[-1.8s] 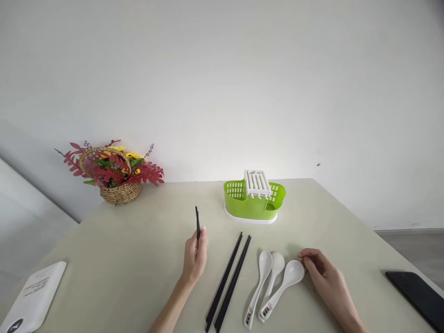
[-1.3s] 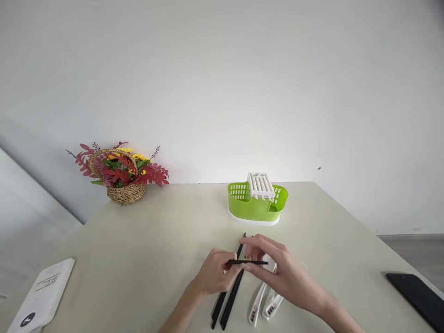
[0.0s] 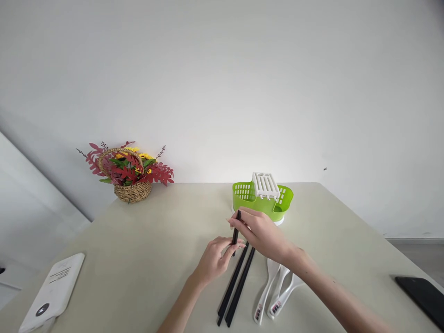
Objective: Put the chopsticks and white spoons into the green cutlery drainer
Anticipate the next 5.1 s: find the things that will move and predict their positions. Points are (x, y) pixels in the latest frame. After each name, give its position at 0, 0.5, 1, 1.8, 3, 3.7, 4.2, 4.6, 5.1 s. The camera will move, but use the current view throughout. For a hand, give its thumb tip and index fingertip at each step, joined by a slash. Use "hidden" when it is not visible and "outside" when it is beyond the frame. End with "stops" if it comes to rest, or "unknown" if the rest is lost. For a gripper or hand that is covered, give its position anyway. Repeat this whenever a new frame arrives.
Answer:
pair of black chopsticks: (236, 234) (235, 232) (236, 231) (238, 234) (246, 182) stops
pair of black chopsticks: (233, 283) (233, 283) (233, 283) (233, 283) (233, 283) (233, 283) (233, 283) (226, 273) (213, 241)
left hand: (237, 244)/(244, 247) (238, 244)/(244, 243) (237, 242)/(242, 241) (243, 249)/(245, 249) (234, 240)/(237, 252) (233, 237)/(236, 248) (242, 255)/(239, 252) (237, 263)/(234, 250) (215, 242)/(213, 243)
right hand: (232, 218)/(238, 232) (233, 213)/(243, 225) (235, 212)/(246, 224) (240, 210)/(243, 217) (247, 161)/(250, 166) (250, 160)/(254, 157) (265, 248)/(265, 258) (265, 296)/(271, 304) (270, 320)/(273, 326)

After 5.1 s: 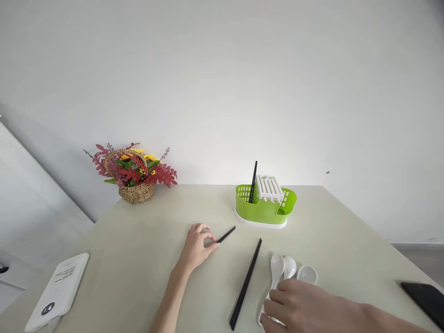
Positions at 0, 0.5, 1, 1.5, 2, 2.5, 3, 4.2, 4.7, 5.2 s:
pair of black chopsticks: (217, 242) (218, 243) (231, 234) (241, 243) (241, 244) (243, 240) (253, 170) (247, 185) stops
left hand: (218, 244)/(216, 244) (224, 240)/(221, 246) (231, 234)/(229, 243) (240, 244)/(237, 250) (244, 248)/(244, 250) (245, 249)/(247, 251) (238, 239)/(240, 246) (239, 239)/(240, 252) (240, 240)/(240, 252) (252, 280)/(246, 269)
right hand: (276, 323)/(278, 329) (278, 312)/(284, 320) (261, 253)/(258, 247) (246, 226)/(247, 235) (245, 225)/(247, 232) (248, 214)/(253, 225) (262, 143)/(272, 154) (248, 166)/(252, 170) (255, 168)/(254, 170) (267, 245)/(259, 244)

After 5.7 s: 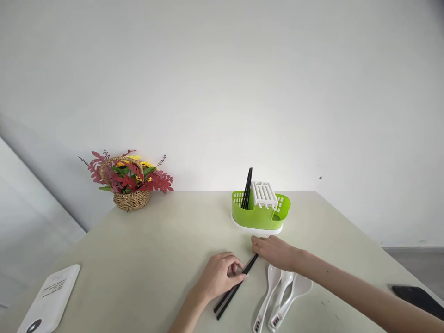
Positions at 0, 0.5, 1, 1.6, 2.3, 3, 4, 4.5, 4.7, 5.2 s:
pair of black chopsticks: (237, 284) (237, 266) (236, 251) (237, 252) (245, 246) (244, 245) (253, 180) (241, 188) (241, 190) (244, 187)
left hand: (246, 280)/(242, 274) (244, 267)/(239, 276) (239, 250)/(243, 263) (238, 252)/(242, 273) (244, 260)/(252, 266) (245, 261)/(253, 267) (242, 253)/(247, 259) (248, 258)/(250, 262) stops
right hand: (266, 253)/(259, 255) (266, 248)/(261, 254) (242, 232)/(248, 243) (242, 221)/(245, 233) (249, 212)/(254, 226) (250, 209)/(259, 222) (257, 157)/(263, 166) (241, 172)/(246, 179) (241, 174)/(245, 180) (249, 170)/(250, 168)

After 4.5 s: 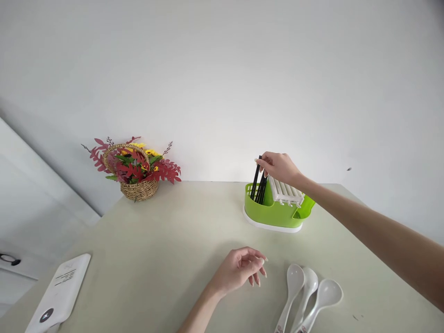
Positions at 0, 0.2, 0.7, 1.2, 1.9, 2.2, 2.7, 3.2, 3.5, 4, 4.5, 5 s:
white soup spoon: (318, 307) (318, 307) (318, 307) (318, 307) (318, 307) (318, 307) (316, 307) (325, 306) (319, 319) (236, 185) (256, 184) (250, 188)
white soup spoon: (290, 300) (290, 300) (290, 300) (290, 300) (290, 300) (283, 295) (283, 293) (278, 290) stops
left hand: (265, 261)/(266, 263) (266, 262)/(266, 265) (264, 261)/(263, 263) (274, 283)/(270, 290) (287, 319)/(272, 299) (282, 313)/(270, 300) (281, 311)/(271, 301) (289, 283)/(284, 284) (341, 319)/(318, 307) (230, 181)/(226, 182) (250, 180)/(251, 182) (241, 188)/(249, 188)
right hand: (257, 161)/(262, 169) (256, 163)/(261, 170) (269, 159)/(269, 156) (335, 260)/(331, 268) (357, 313)/(352, 321) (354, 305)/(349, 306) (338, 287)/(338, 306) (355, 292)/(357, 310) (345, 307)/(339, 308) (361, 302)/(348, 296) (354, 295)/(343, 291) (357, 293)/(344, 292)

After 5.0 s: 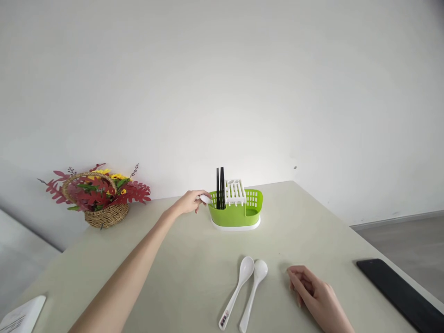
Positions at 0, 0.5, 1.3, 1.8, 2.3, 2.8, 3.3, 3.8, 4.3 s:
white soup spoon: (209, 201) (220, 208) stops
white soup spoon: (238, 289) (238, 289) (238, 290) (235, 288) (238, 285) (238, 285) (234, 290) (204, 223) (207, 196)
left hand: (202, 202)/(210, 200) (192, 186)/(193, 182) (248, 256)/(253, 254) (246, 264)/(254, 259) (248, 265)/(253, 264) (259, 290)/(251, 276) (251, 278)/(248, 279) (203, 206)/(204, 206) (198, 196)/(199, 192)

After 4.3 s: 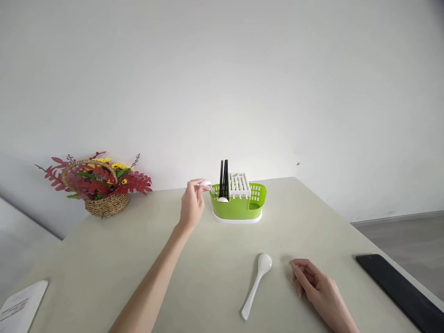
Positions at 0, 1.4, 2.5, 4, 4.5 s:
white soup spoon: (210, 188) (215, 198) stops
white soup spoon: (256, 283) (256, 283) (271, 263) (201, 176) (209, 187)
left hand: (202, 186)/(203, 183) (208, 202)/(218, 195) (254, 294)/(266, 265) (201, 172)/(196, 172) (210, 188)/(211, 185)

